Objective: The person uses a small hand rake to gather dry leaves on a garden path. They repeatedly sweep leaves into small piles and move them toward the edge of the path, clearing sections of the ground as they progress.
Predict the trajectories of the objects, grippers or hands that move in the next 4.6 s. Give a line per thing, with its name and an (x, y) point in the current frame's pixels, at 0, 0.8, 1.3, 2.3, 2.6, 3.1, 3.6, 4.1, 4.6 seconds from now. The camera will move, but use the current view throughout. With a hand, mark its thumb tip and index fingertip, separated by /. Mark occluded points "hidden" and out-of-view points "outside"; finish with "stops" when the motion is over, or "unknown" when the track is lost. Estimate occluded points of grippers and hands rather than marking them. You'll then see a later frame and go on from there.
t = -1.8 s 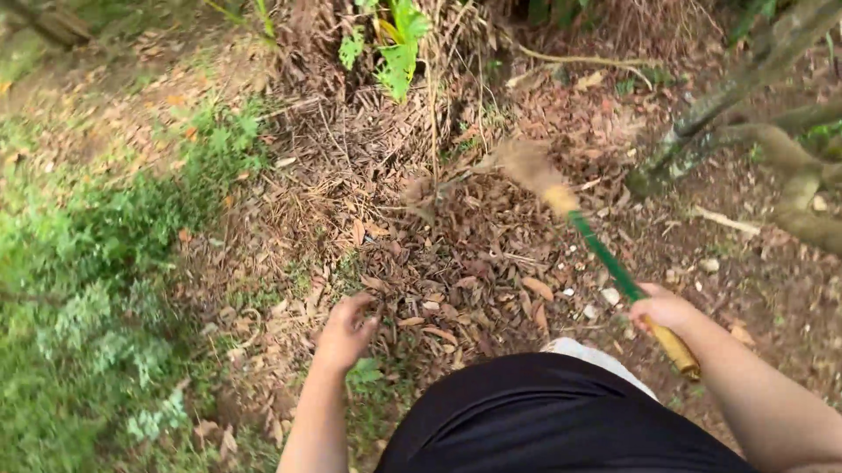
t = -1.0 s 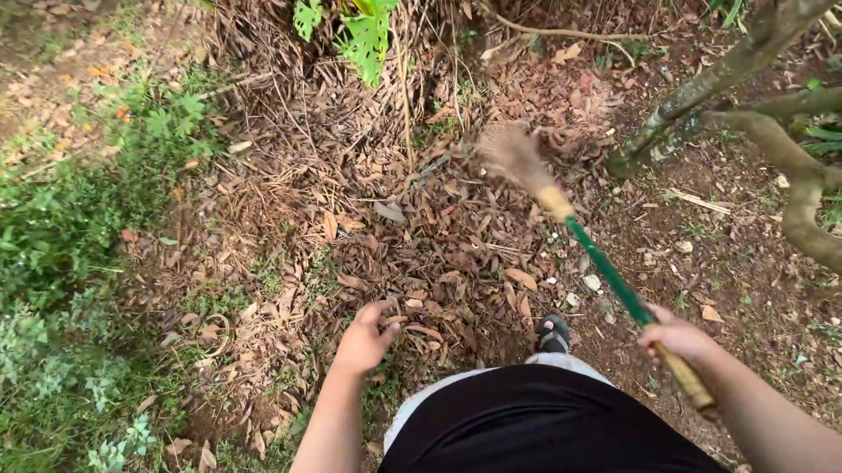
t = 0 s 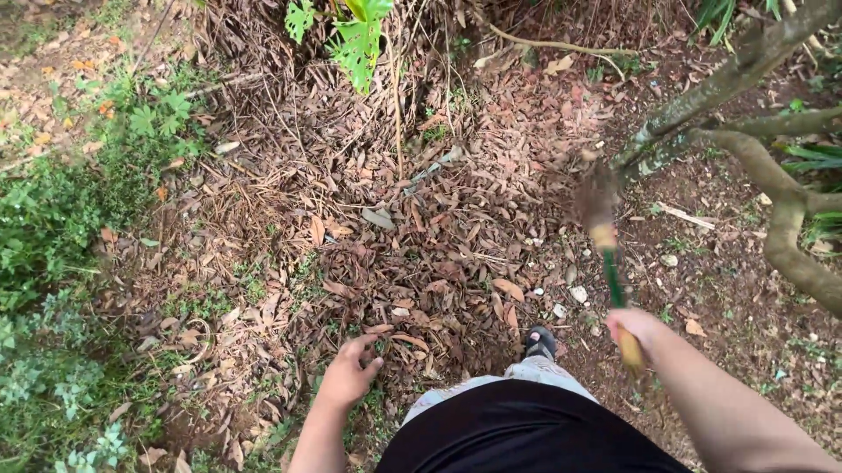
stick broom with green and yellow handle: (610, 269) (562, 202) (609, 146) (532, 145) (546, 158) (502, 199) (546, 252) (501, 240) (571, 444)
left hand: (380, 362)/(377, 338) (411, 292)/(405, 270) (434, 234)/(429, 213) (422, 269)/(418, 255) (421, 276)/(414, 258) (442, 297)/(441, 276) (435, 317)/(431, 301) (454, 338)/(455, 303) (579, 434)/(582, 435)
right hand: (607, 339)/(613, 317) (558, 253)/(562, 256) (602, 207)/(620, 195) (539, 203)/(542, 195) (573, 236)/(580, 206) (530, 273)/(532, 247) (550, 312)/(551, 310) (583, 367)/(569, 300) outside

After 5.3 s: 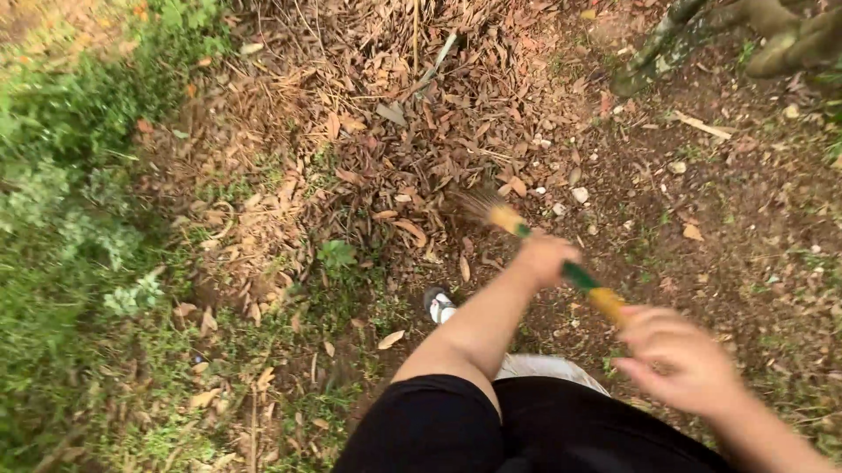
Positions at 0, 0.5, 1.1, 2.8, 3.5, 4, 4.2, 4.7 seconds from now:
stick broom with green and yellow handle: (550, 255) (534, 293) (420, 162) (501, 160) (442, 150) (460, 102) (498, 159) (464, 126)
left hand: (571, 276)/(569, 275) (548, 311)/(544, 314) (439, 189)/(438, 192) (506, 177)/(511, 174) (450, 175)/(456, 180) (492, 136)/(484, 141) (530, 192)/(523, 201) (503, 166)/(494, 170)
right hand: (617, 368)/(626, 364) (587, 356)/(598, 359) (452, 234)/(461, 232) (471, 46)/(458, 67) (457, 215)/(463, 222) (492, 206)/(483, 194) (471, 152)/(490, 170) (476, 151)/(487, 166)

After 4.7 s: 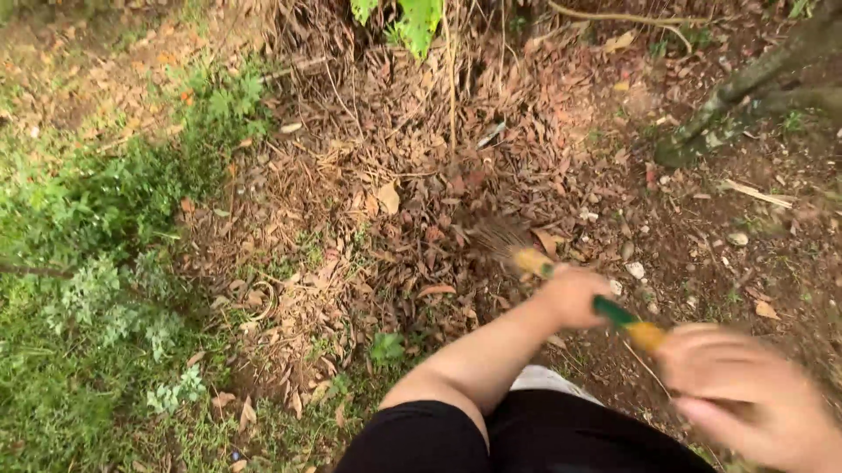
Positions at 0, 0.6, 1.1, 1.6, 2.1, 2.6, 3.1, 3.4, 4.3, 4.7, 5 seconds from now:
stick broom with green and yellow handle: (587, 298) (649, 396) outside outside outside outside outside outside (537, 463) outside (572, 446)
left hand: (613, 316)/(602, 320) (621, 380)/(627, 380) outside outside outside outside outside outside outside outside outside
right hand: (671, 409)/(676, 415) outside outside outside outside outside outside outside outside outside outside/(597, 453)

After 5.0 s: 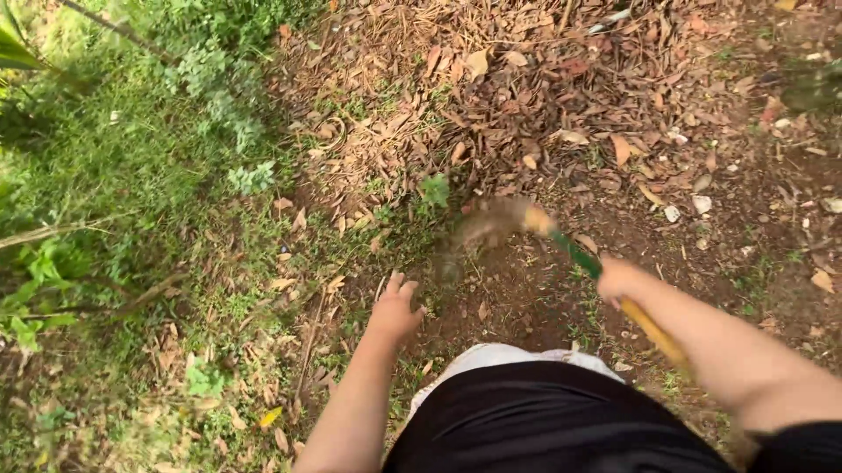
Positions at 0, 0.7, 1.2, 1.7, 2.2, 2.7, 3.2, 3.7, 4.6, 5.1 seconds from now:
stick broom with green and yellow handle: (583, 259) (625, 265) (655, 279) (728, 175) (583, 224) (406, 388) (369, 318) (354, 203) (383, 117) (357, 124)
left hand: (423, 309)/(414, 285) (425, 316)/(413, 291) (497, 264)/(478, 239) (511, 301)/(483, 276) (398, 390)/(373, 372) outside/(267, 472) outside (224, 440)/(208, 433) (214, 282)/(203, 275) (196, 271)/(194, 260)
right hand: (604, 304)/(602, 273) (640, 308)/(637, 276) (703, 317)/(681, 286) (764, 233)/(746, 192) (628, 263)/(625, 250) (446, 392)/(425, 376) (404, 344)/(398, 327) (374, 223)/(380, 212) (398, 145)/(401, 141) (364, 146)/(373, 115)

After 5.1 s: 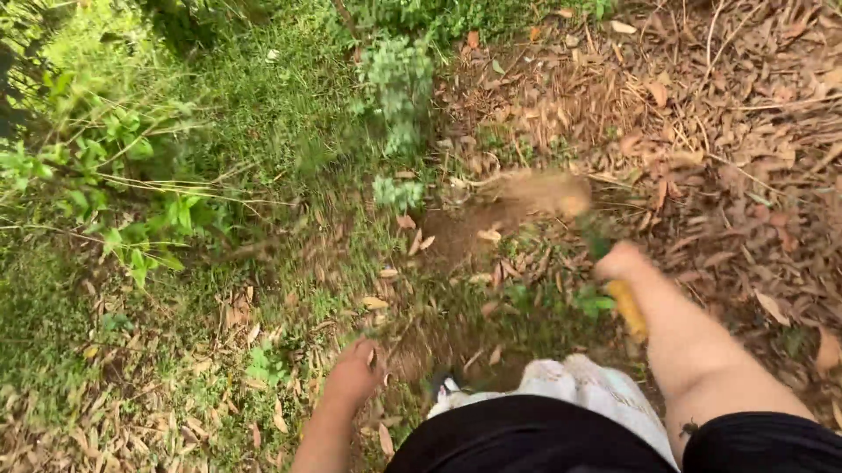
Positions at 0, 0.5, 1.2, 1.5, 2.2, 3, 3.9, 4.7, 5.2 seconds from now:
stick broom with green and yellow handle: (599, 247) (551, 318) (677, 378) (799, 352) (808, 431) outside outside outside outside
left hand: (381, 367)/(376, 343) (369, 344)/(369, 321) (451, 338)/(445, 313) (496, 315)/(497, 290) (583, 292)/(577, 261) (588, 295)/(587, 259) (523, 313)/(534, 287) outside/(673, 448) outside
right hand: (599, 280)/(622, 246) (573, 357)/(571, 320) (706, 445)/(696, 388) (790, 413)/(794, 396) outside/(810, 466) outside outside outside outside

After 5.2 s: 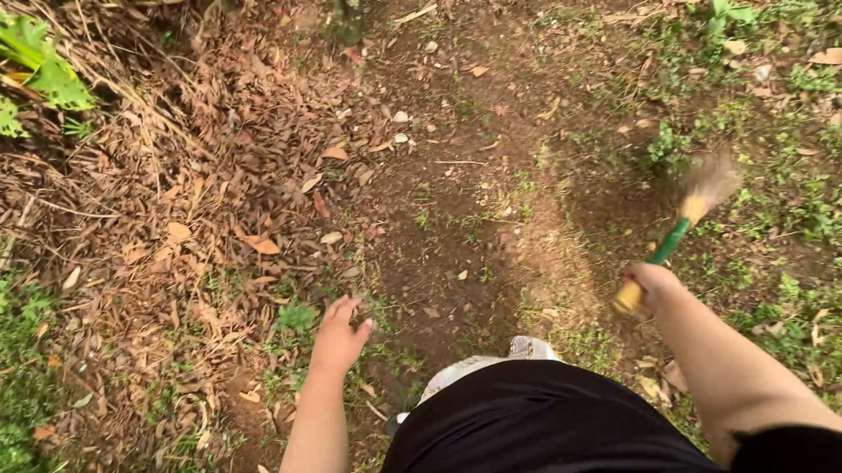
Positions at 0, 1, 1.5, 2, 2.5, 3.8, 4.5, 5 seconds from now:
stick broom with green and yellow handle: (671, 240) (727, 229) (506, 233) (512, 174) (285, 213) (335, 140) (286, 111) (338, 94)
left hand: (367, 321)/(359, 302) (416, 304)/(403, 283) (371, 281)/(363, 260) (261, 330)/(256, 312) (245, 310)/(244, 292) (364, 166)/(367, 166) (324, 130)/(320, 135) (310, 79)/(301, 88)
right hand: (620, 283)/(628, 278) (675, 267)/(679, 266) (580, 290)/(563, 263) (488, 203)/(495, 202) (336, 263)/(336, 236) (369, 167)/(372, 165) (311, 126)/(305, 123) (442, 134)/(447, 117)

